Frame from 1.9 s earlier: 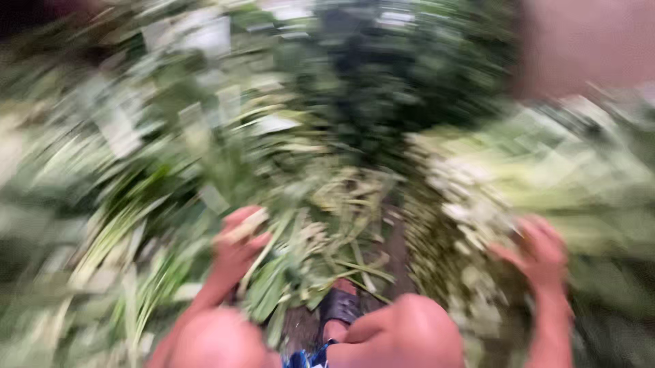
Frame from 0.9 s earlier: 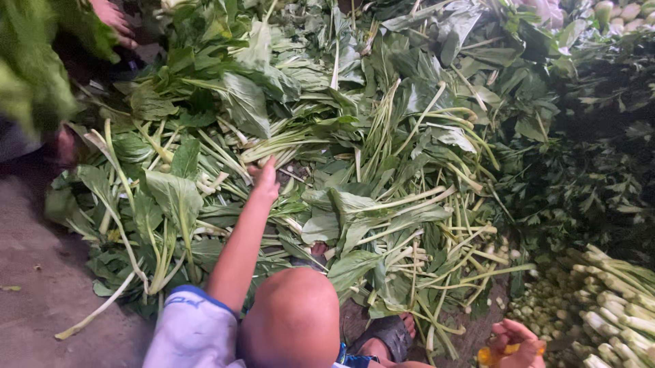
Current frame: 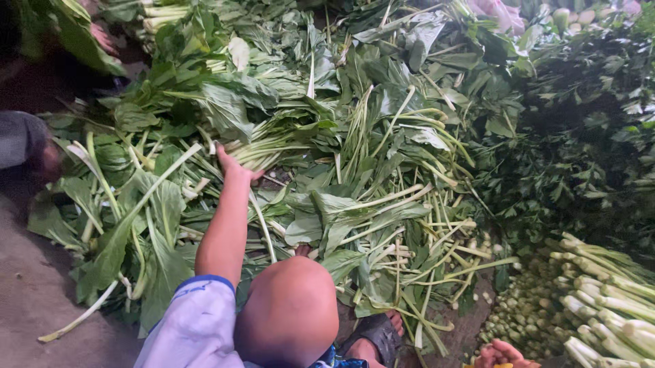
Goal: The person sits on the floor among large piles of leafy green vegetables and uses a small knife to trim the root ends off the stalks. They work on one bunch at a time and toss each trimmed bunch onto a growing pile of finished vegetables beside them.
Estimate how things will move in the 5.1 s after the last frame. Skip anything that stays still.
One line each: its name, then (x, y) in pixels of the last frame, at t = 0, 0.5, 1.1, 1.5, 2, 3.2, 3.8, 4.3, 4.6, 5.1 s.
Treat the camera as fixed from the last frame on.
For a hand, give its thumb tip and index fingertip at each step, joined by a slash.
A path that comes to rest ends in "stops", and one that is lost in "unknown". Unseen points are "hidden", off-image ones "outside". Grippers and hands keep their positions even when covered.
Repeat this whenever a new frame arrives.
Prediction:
small knife with orange handle: (501, 365) (499, 360) (489, 356) (487, 358) (484, 355) (462, 357) outside (452, 364) outside (446, 324)
bunch of long-stemmed leafy greens: (278, 141) (277, 144) (278, 146) (279, 144) (290, 139) (341, 120) (354, 157) stops
leafy green stalks with pale base: hidden hidden hidden hidden hidden hidden hidden (310, 191) (308, 190) (345, 200)
left hand: (214, 135)/(244, 139) (227, 145)/(244, 145) (229, 138)/(251, 144) (235, 137)/(255, 142) (257, 147)/(262, 150) (240, 172)/(256, 158) (334, 246)/(335, 261) (320, 221)/(342, 210) (311, 227)/(326, 217) (365, 230)/(372, 198)
right hand: (542, 349)/(493, 323) (542, 340)/(490, 318) (540, 340)/(492, 315) (537, 339)/(488, 318) (533, 339)/(483, 316) (493, 353)/(464, 336) (491, 364)/(461, 348) (470, 352)/(447, 339) (470, 357)/(448, 344) (443, 314)/(425, 311)

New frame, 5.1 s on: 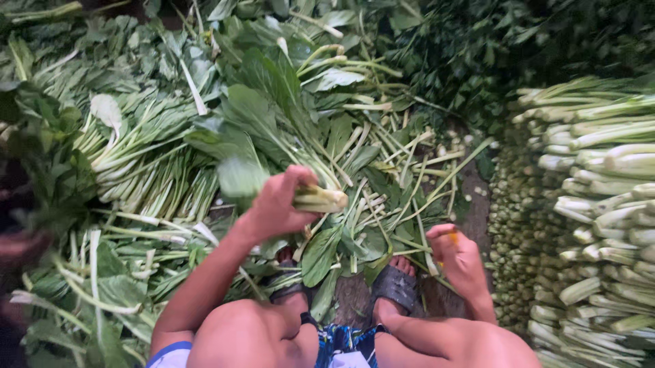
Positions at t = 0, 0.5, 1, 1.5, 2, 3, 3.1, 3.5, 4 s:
small knife with orange handle: (451, 240) (393, 218) (393, 214) (397, 214) (403, 212) (394, 221) (404, 226) (446, 225) (594, 254)
leafy green stalks with pale base: (287, 194) (354, 212) (356, 215) (355, 218) (360, 223) (356, 224) (359, 219) (379, 228) (483, 239)
left hand: (324, 209)/(309, 178) (367, 223)/(363, 198) (365, 226)/(363, 205) (359, 207)/(372, 190) (360, 211)/(362, 208) (355, 217)/(363, 219) (355, 214)/(362, 207) (310, 185)/(317, 183) (153, 195)/(157, 191)
right hand: (443, 234)/(430, 237) (400, 227)/(402, 221) (396, 218)/(401, 222) (375, 233)/(376, 217) (376, 221)/(378, 215) (395, 222)/(396, 233) (401, 224)/(392, 231) (433, 226)/(432, 217) (566, 240)/(551, 237)

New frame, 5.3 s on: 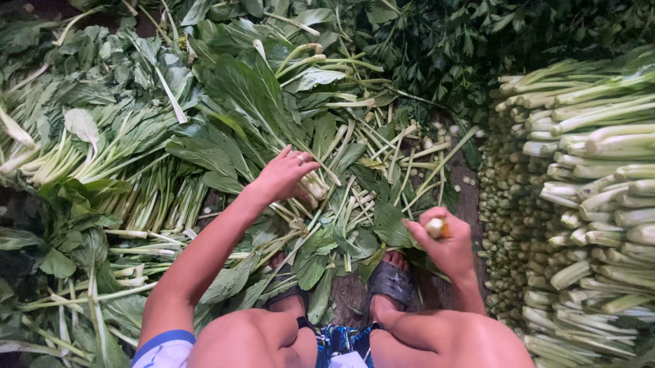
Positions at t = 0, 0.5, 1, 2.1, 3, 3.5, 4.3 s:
small knife with orange handle: (444, 229) (433, 231) (379, 208) (424, 187) (420, 201) (513, 208) (614, 231)
leafy green stalks with pale base: (420, 227) (413, 233) (380, 220) (408, 209) (397, 216) (443, 222) (503, 222)
leafy green plant with thick stem: (292, 162) (277, 142) (336, 193) (330, 200) (346, 210) (406, 195) (492, 213)
left hand: (305, 199)/(317, 167) (315, 184)/(321, 163) (359, 198)/(349, 165) (345, 194)/(344, 179) (345, 191)/(339, 178) (270, 156)/(283, 158) (241, 270)/(241, 248)
right hand: (412, 227)/(422, 227) (401, 231)/(416, 233) (368, 212)/(381, 205) (397, 199)/(406, 203) (380, 207)/(384, 199) (468, 194)/(477, 187) (550, 203)/(577, 198)

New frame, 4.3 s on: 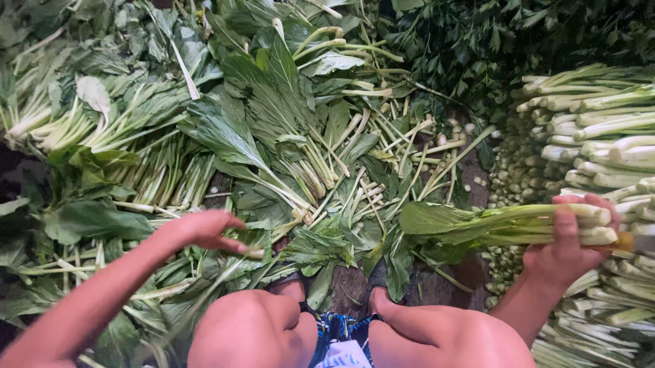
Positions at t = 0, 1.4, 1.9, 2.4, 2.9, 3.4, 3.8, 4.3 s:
small knife with orange handle: (626, 242) (406, 203) (419, 201) (445, 206) (394, 199) (434, 194) (545, 214) (596, 230)
leafy green stalks with pale base: (512, 225) (404, 229) (406, 220) (421, 222) (400, 227) (412, 221) (446, 224) (486, 224)
leafy green plant with slender stem: hidden (361, 195) (357, 202) (347, 207) (349, 203) (354, 204) (343, 208) (329, 218)
left hand: (243, 251)/(245, 230) (369, 191)/(377, 182) (365, 195)/(375, 187) (358, 183)/(365, 169) (363, 190)/(369, 180) (372, 193)/(374, 181) (356, 190)/(363, 179) (316, 184)/(323, 178)
right hand: (563, 209)/(591, 206) (393, 205)/(400, 185) (401, 197)/(410, 182) (412, 202)/(420, 188) (387, 210)/(390, 188) (397, 209)/(404, 189) (476, 212)/(487, 196) (519, 205)/(542, 203)

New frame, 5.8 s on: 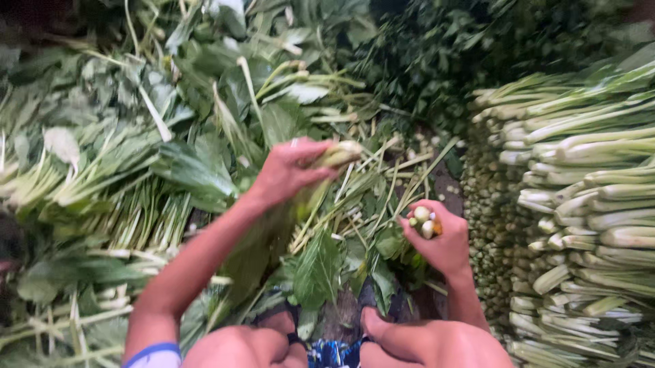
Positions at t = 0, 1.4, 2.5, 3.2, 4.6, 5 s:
small knife with orange handle: (437, 226) (439, 235) (453, 216) (441, 224) (367, 236) (401, 221)
bunch of long-stemmed leafy greens: (302, 194) (314, 77) stops
leafy green stalks with pale base: (416, 233) (421, 246) (436, 229) (425, 236) (359, 256) (384, 245)
green plant with broad dark leaves: (205, 182) (225, 225) hidden hidden (229, 192) (229, 192)
green plant with one whitish leaf: (68, 166) (68, 166) (73, 177) (188, 183) (330, 238) (328, 233)
left hand: (334, 174)/(338, 141) (270, 239)/(269, 234) (122, 184)/(65, 179) (213, 216)/(201, 214) (343, 240)/(343, 223) (331, 222)/(339, 204)
right hand: (404, 222)/(414, 205) (406, 235)/(417, 218) (422, 223)/(428, 208) (413, 230)/(419, 216) (353, 247)/(354, 222) (366, 240)/(366, 222)

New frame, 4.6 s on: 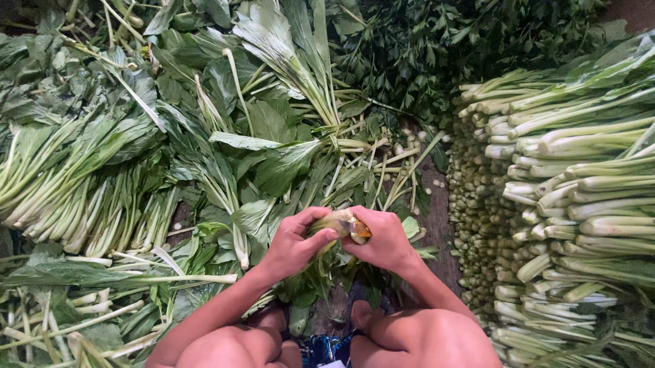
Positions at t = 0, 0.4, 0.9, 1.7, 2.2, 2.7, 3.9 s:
small knife with orange handle: (357, 230) (390, 215) (383, 212) (529, 215) (479, 213) (451, 212) (342, 219)
leafy green stalks with pale base: (350, 250) (374, 239) (357, 235) (446, 211) (421, 215) (407, 216) (375, 250)
green plant with broad dark leaves: (220, 189) (220, 189) (220, 189) (220, 189) (212, 195) (145, 246) (329, 231)
left hand: (333, 235)/(333, 218) (321, 217)/(329, 199) (338, 222)/(343, 213) (255, 225)/(252, 229) (235, 242)/(218, 233) (155, 215)/(156, 194) (323, 233)/(326, 217)
right hand: (343, 242)/(344, 216) (356, 234)/(356, 216) (350, 231)/(351, 210) (466, 194)/(486, 191) (428, 200)/(445, 189) (404, 205)/(418, 190) (329, 226)/(337, 200)

